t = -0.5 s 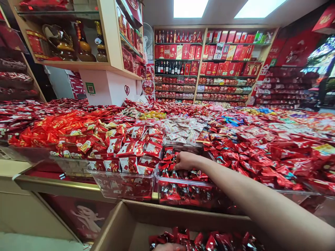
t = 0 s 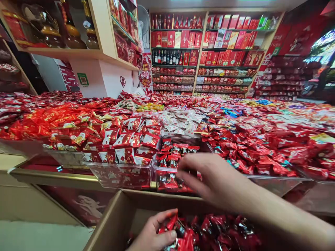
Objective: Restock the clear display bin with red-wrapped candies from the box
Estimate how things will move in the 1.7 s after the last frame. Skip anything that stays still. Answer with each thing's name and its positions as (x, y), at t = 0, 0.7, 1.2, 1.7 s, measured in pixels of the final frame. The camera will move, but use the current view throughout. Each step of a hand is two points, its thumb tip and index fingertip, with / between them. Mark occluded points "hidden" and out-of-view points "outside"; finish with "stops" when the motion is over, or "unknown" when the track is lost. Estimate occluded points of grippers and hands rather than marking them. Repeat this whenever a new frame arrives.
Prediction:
handful of red-wrapped candies: (170, 227) (174, 228) (174, 233) (174, 233)
left hand: (173, 236)/(176, 212) (179, 241)/(179, 224) (179, 249)/(180, 216) (185, 244)/(183, 238)
right hand: (179, 175)/(180, 179) (184, 231)/(183, 228) (181, 231)/(184, 235) (184, 248)/(179, 234)

